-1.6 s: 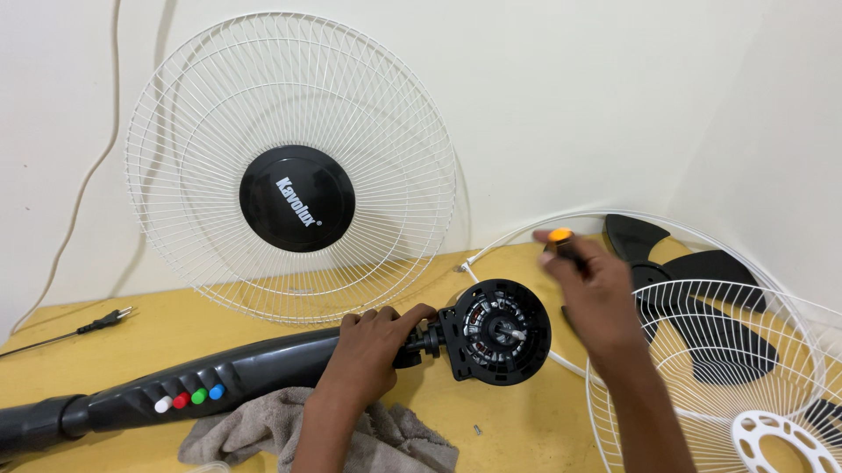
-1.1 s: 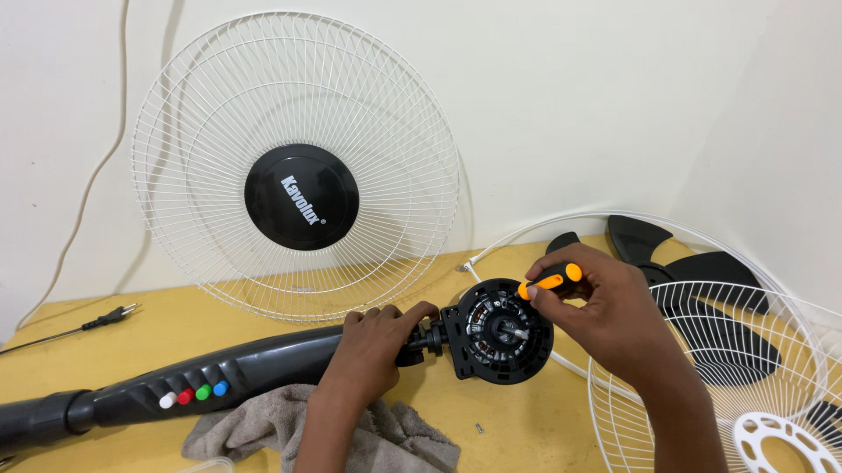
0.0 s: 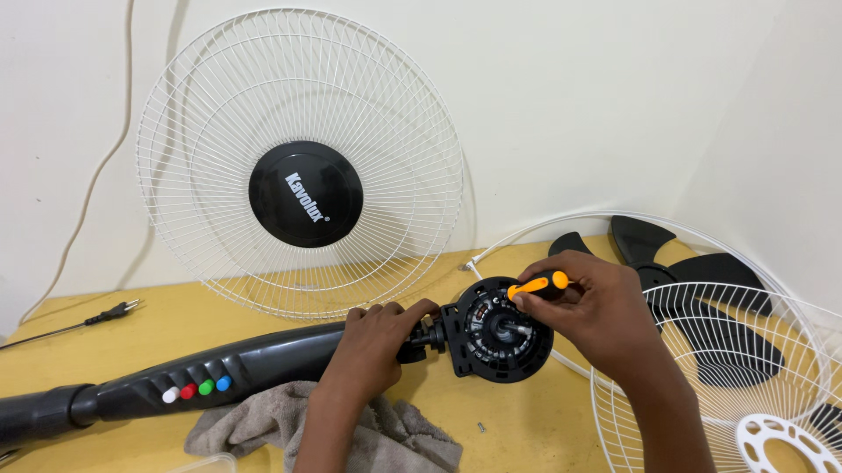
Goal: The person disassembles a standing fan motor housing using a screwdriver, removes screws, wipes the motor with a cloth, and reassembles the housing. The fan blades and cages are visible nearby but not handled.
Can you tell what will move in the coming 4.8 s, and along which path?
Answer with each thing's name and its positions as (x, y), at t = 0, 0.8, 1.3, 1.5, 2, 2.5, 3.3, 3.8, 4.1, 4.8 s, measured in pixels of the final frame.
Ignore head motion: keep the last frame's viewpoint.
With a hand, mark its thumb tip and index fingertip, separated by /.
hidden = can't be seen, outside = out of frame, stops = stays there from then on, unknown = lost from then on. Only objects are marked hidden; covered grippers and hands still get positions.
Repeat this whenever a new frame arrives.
right hand: (521, 299)/(523, 281) (518, 300)/(521, 287) (528, 308)/(526, 291) (523, 304)/(522, 287) (524, 298)/(529, 287) (494, 291)/(531, 288) (531, 288)/(529, 285) (541, 317)/(540, 290) (533, 309)/(546, 310) (513, 290)/(552, 293)

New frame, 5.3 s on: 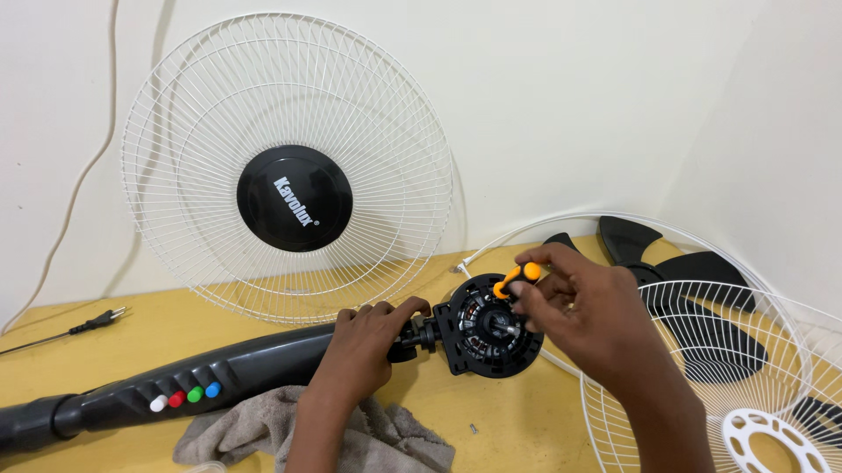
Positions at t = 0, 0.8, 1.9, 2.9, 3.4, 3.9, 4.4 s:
orange and black screwdriver: (513, 280) (520, 288) (554, 293) (522, 270) (520, 272) (521, 276) (517, 285)
right hand: (513, 286)/(517, 264) (512, 298)/(549, 297) (514, 314)/(553, 305) (522, 280)/(517, 254) (518, 286)/(517, 258) (506, 288)/(522, 272) (507, 291)/(522, 288)

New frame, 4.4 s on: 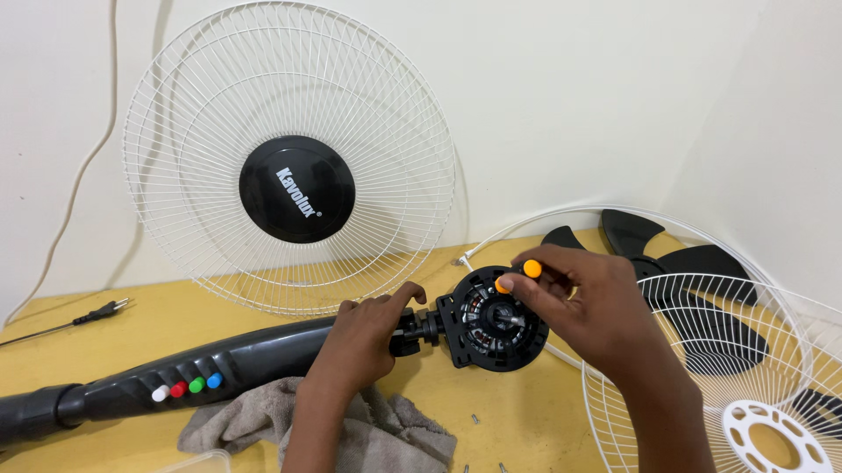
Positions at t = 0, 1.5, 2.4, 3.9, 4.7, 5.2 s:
left hand: (383, 346)/(418, 302) (379, 346)/(418, 298) (381, 348)/(416, 300) (378, 353)/(416, 306) (387, 344)/(409, 301) (424, 345)/(407, 312)
right hand: (507, 282)/(522, 279) (509, 276)/(549, 285) (495, 280)/(524, 261) (498, 286)/(538, 305) (504, 273)/(541, 293) (487, 275)/(495, 261)

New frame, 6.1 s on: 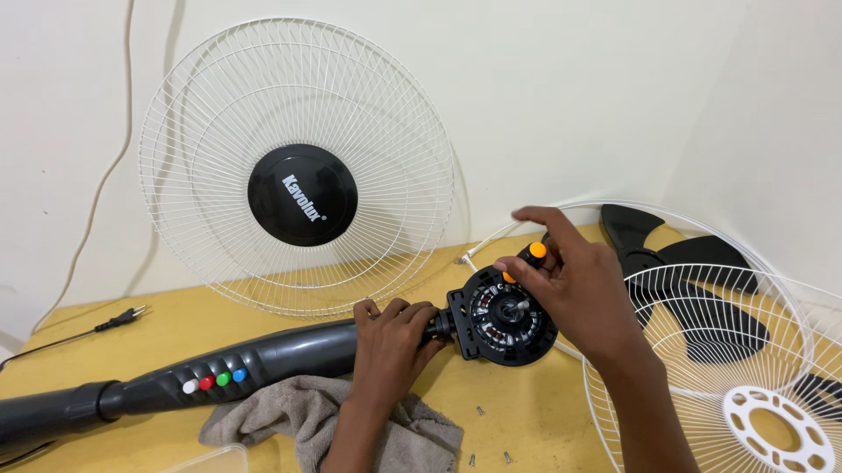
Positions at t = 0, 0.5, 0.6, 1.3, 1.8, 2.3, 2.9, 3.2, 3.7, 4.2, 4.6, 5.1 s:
orange and black screwdriver: (524, 263) (521, 264) (519, 260) (524, 259) (513, 250) stops
right hand: (501, 267)/(521, 223) (498, 269)/(538, 271) (501, 259)/(520, 250) (503, 258)/(525, 237) (503, 248)/(516, 215) (501, 244)/(511, 202) (505, 245)/(524, 210) (505, 247)/(506, 206) (491, 254)/(517, 236) (508, 253)/(495, 212) (499, 255)/(498, 227) (497, 243)/(506, 220)

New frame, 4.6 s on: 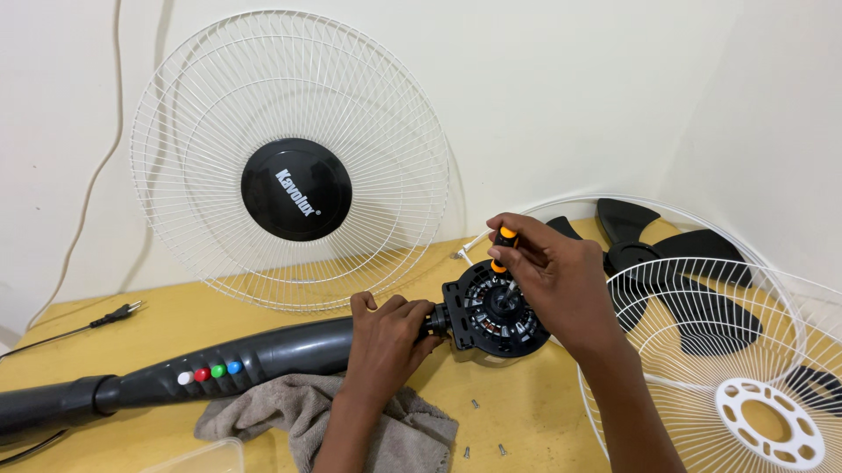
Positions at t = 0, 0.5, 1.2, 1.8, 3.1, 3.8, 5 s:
orange and black screwdriver: (503, 250) (505, 244) (504, 247) (495, 250) (555, 301) (536, 398) (577, 448)
right hand: (494, 252)/(494, 224) (493, 240)/(502, 217) (493, 247)/(489, 211) (490, 251)/(494, 224) (538, 260)/(568, 253) (529, 366)/(540, 377) (476, 399)/(497, 392)

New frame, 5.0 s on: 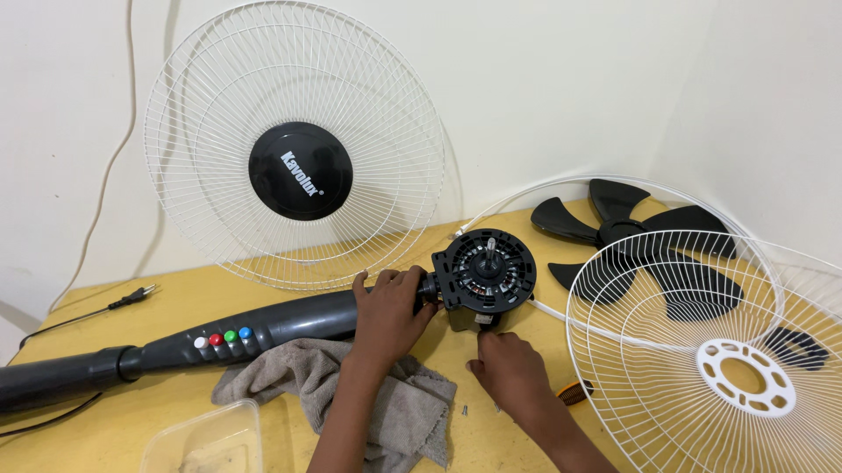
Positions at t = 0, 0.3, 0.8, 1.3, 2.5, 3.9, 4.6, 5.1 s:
black fan stand with motor housing: (304, 317) (303, 317) (303, 314) (305, 321) (304, 318) (283, 309) stops
left hand: (435, 305)/(420, 282) (433, 305)/(420, 284) (436, 304)/(420, 281) (437, 310)/(426, 284) (435, 320)/(415, 306) (398, 293)/(407, 255) stops
right hand: (471, 365)/(490, 359) (478, 363)/(486, 352) (493, 352)/(500, 352) (528, 257)/(525, 250) (523, 256)/(530, 257) (509, 249)/(525, 256) (510, 271)/(518, 271) (486, 260)/(492, 255)

